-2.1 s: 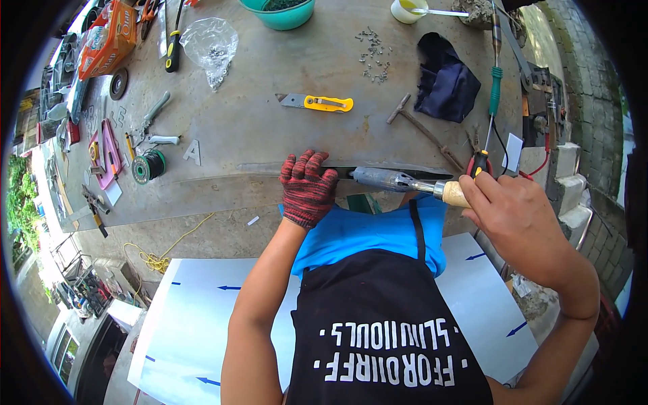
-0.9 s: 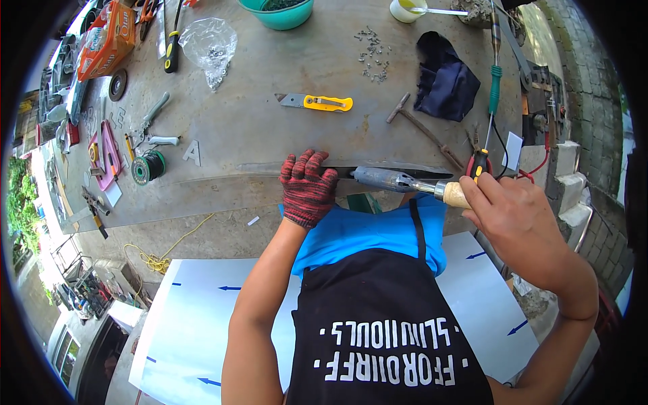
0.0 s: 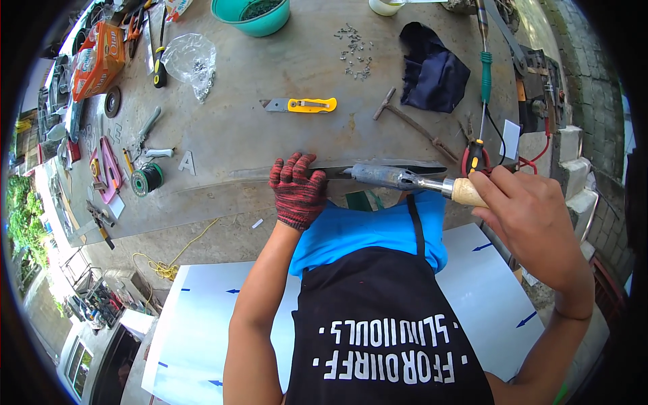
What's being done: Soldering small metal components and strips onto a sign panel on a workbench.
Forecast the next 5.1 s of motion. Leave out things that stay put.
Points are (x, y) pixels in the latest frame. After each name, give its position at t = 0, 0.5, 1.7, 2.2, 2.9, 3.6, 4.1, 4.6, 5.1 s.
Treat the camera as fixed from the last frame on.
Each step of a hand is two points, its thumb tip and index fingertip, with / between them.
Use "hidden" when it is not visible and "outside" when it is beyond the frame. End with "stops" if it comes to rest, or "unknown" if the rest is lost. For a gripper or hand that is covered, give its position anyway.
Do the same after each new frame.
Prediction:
large soldering iron with wooden handle: (423, 182) (406, 184) (398, 185) (394, 187) (395, 187) (521, 99) (497, 54) (472, 39) (467, 43)
right hand: (483, 215)/(485, 183) (463, 212)/(466, 185) (460, 211)/(464, 187) (460, 213)/(462, 186) (459, 209)/(465, 188) (558, 175)/(560, 150) (487, 99)/(491, 96) (457, 69)/(465, 73) (449, 78)/(465, 74)

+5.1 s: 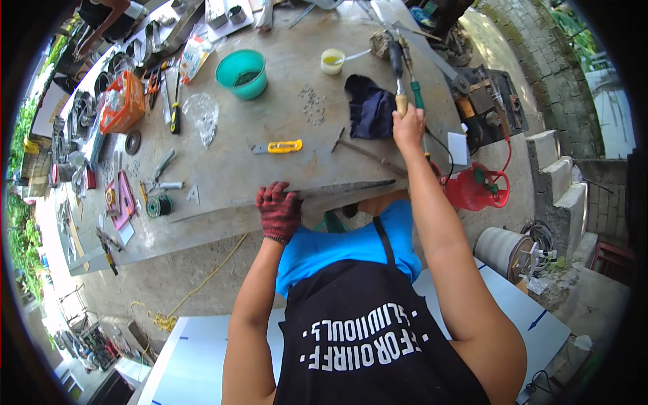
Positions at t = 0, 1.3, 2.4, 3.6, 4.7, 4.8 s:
left hand: (299, 203)/(294, 198) (297, 208)/(298, 203) (283, 200)/(285, 194) (276, 204)/(272, 196) (309, 217)/(306, 212) (309, 217)/(305, 212)
right hand: (393, 112)/(406, 106) (343, 187)/(341, 183) (344, 182)/(343, 179) (341, 226)/(338, 223) (343, 212)/(343, 208) (343, 213)/(343, 209)

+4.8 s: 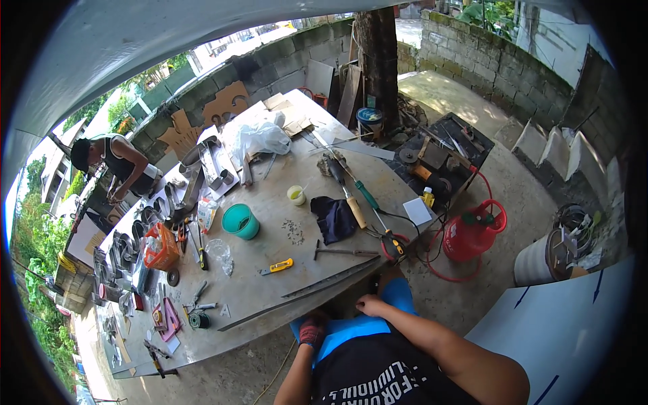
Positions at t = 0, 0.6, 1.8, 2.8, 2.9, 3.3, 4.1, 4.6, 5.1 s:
left hand: (325, 318)/(323, 316) (324, 317)/(322, 316) (324, 318)/(322, 316) (324, 318)/(322, 317) (333, 313)/(331, 311) (416, 353)/(426, 340) (377, 310)/(377, 302) (339, 318)/(337, 313) (340, 313)/(337, 309)

